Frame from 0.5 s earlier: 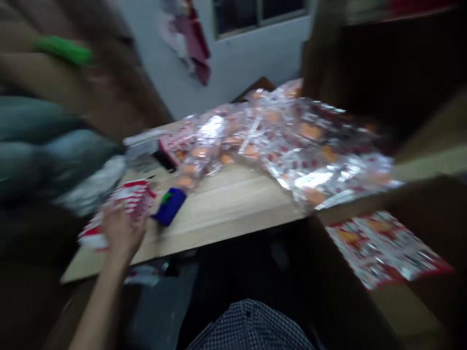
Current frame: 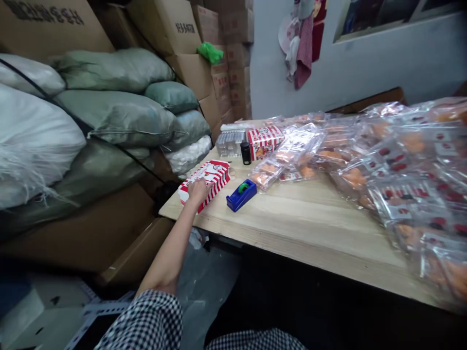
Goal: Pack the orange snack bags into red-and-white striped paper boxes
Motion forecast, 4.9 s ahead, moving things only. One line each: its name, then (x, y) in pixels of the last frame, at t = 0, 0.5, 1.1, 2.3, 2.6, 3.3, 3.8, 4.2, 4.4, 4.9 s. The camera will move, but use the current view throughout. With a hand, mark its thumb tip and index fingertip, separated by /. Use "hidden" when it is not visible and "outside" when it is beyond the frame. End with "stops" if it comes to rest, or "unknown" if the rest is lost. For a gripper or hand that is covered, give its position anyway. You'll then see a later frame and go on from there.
red-and-white striped paper box: (206, 179) (228, 181) (315, 282) (300, 318) (309, 315) (312, 303) (309, 310) (302, 316) (304, 318) (303, 314)
left hand: (211, 183)/(204, 181) (204, 198)/(210, 200) (311, 300)/(293, 252) (291, 275)/(290, 264) (295, 264)/(297, 254) (290, 278)/(280, 242) (297, 274)/(297, 251) (284, 271)/(289, 264) (288, 274)/(293, 270) (290, 262)/(283, 247)

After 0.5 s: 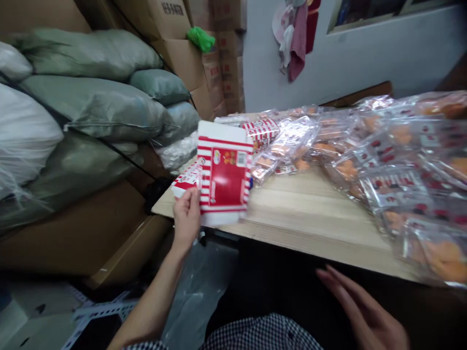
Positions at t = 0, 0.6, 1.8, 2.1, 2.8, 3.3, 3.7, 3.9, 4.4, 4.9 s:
red-and-white striped paper box: (224, 175) (316, 270) (303, 302) (313, 298) (313, 288) (311, 295) (307, 301) (308, 302) (306, 298) (306, 299)
left hand: (201, 192)/(207, 194) (311, 287)/(291, 242) (290, 264)/(288, 253) (294, 254)/(294, 244) (288, 266)/(277, 233) (295, 262)/(295, 241) (283, 261)/(288, 254) (287, 263)/(292, 259) (289, 252)/(281, 238) (289, 250)/(295, 244)
right hand: (337, 293)/(330, 270) (332, 284)/(331, 260) (313, 300)/(308, 285) (331, 281)/(327, 261) (326, 295)/(331, 278) (315, 298)/(343, 275) (340, 294)/(340, 276) (342, 285)/(340, 286) (336, 271)/(339, 272) (329, 264)/(323, 258)

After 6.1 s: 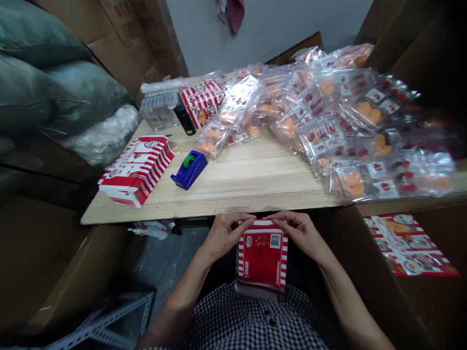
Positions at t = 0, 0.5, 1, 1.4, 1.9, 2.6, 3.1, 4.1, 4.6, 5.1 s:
red-and-white striped paper box: (262, 258) (263, 264) (262, 263) (264, 268) (267, 264) (263, 251) (263, 249) (269, 183) (264, 183) (264, 187)
clear bag of orange snacks: (217, 131) (217, 131) (217, 131) (217, 131) (217, 131) (217, 131) (217, 131) (222, 126) (207, 132) (261, 204)
left hand: (254, 222)/(260, 218) (251, 252)/(261, 231) (232, 220)/(235, 202) (181, 171)/(179, 177) (175, 179)/(176, 181) (256, 234)/(243, 208) (259, 232)/(241, 212) (224, 141)/(218, 130) (167, 112)/(175, 111) (211, 206)/(205, 192)
right hand: (274, 222)/(266, 219) (283, 242)/(272, 232) (272, 238)/(264, 231) (277, 243)/(269, 235) (279, 240)/(272, 232) (272, 241)/(264, 233) (269, 246)/(258, 233) (299, 179)/(305, 175) (289, 186)/(294, 175) (272, 212)/(269, 201)

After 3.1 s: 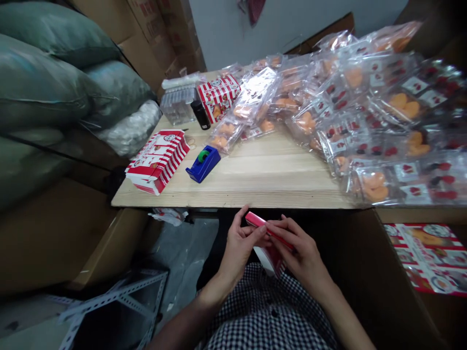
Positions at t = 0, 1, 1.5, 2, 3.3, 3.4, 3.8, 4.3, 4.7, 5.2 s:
red-and-white striped paper box: (269, 243) (280, 179) (275, 180) (273, 183) (278, 190) (278, 193) (279, 198) (276, 200) (267, 219) (267, 227)
clear bag of orange snacks: (231, 127) (235, 120) (220, 126) (269, 199) (219, 198) (220, 201) (223, 204) (231, 194) (221, 209) (232, 202)
left hand: (266, 226)/(249, 206) (237, 136)/(231, 125) (184, 107)/(191, 106) (220, 198)/(216, 184) (214, 201)/(216, 196) (215, 203)/(217, 199) (217, 208)/(220, 202) (223, 191)/(223, 184) (212, 196)/(217, 198) (235, 218)/(242, 212)
right hand: (275, 241)/(264, 226) (312, 178)/(319, 174) (300, 184)/(307, 173) (279, 208)/(278, 197) (268, 211)/(260, 171) (269, 215)/(258, 175) (270, 220)/(257, 181) (266, 217)/(259, 178) (255, 235)/(255, 193) (254, 240)/(259, 201)

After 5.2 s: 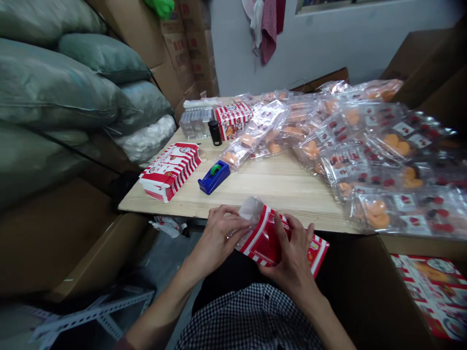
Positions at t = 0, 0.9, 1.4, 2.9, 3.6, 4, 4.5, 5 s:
red-and-white striped paper box: (281, 240) (281, 268) (270, 269) (277, 280) (278, 280) (278, 278) (275, 279) (275, 276)
clear bag of orange snacks: (250, 213) (282, 250) (271, 258) (281, 251) hidden hidden hidden hidden
left hand: (250, 229)/(257, 224) (264, 242)/(276, 240) (260, 249)/(261, 237) (264, 246)/(274, 242) (267, 244)/(275, 240) (267, 243)/(276, 239) (260, 256)/(270, 243) (264, 243)/(272, 243)
right hand: (263, 254)/(274, 214) (314, 250)/(302, 234) (287, 256)/(283, 248) (299, 256)/(291, 247) (292, 252)/(285, 244) (299, 257)/(292, 244) (294, 265)/(285, 253) (294, 255)/(285, 252)

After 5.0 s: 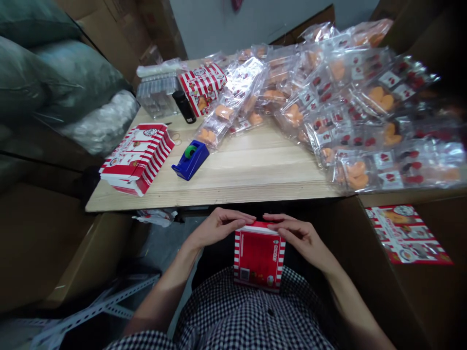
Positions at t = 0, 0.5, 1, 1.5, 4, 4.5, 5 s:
red-and-white striped paper box: (259, 256) (261, 254) (259, 254) (259, 260) (257, 253) (280, 238) (286, 226)
left hand: (247, 225)/(256, 222) (255, 222)/(262, 218) (253, 221)/(258, 218) (248, 233)/(261, 223) (173, 165)/(177, 166) (183, 181)/(185, 182) (285, 220)/(260, 189)
right hand: (278, 231)/(269, 229) (273, 224)/(266, 219) (271, 222)/(263, 219) (278, 238)/(266, 222) (275, 241)/(264, 232) (300, 234)/(292, 222) (292, 233)/(293, 221)

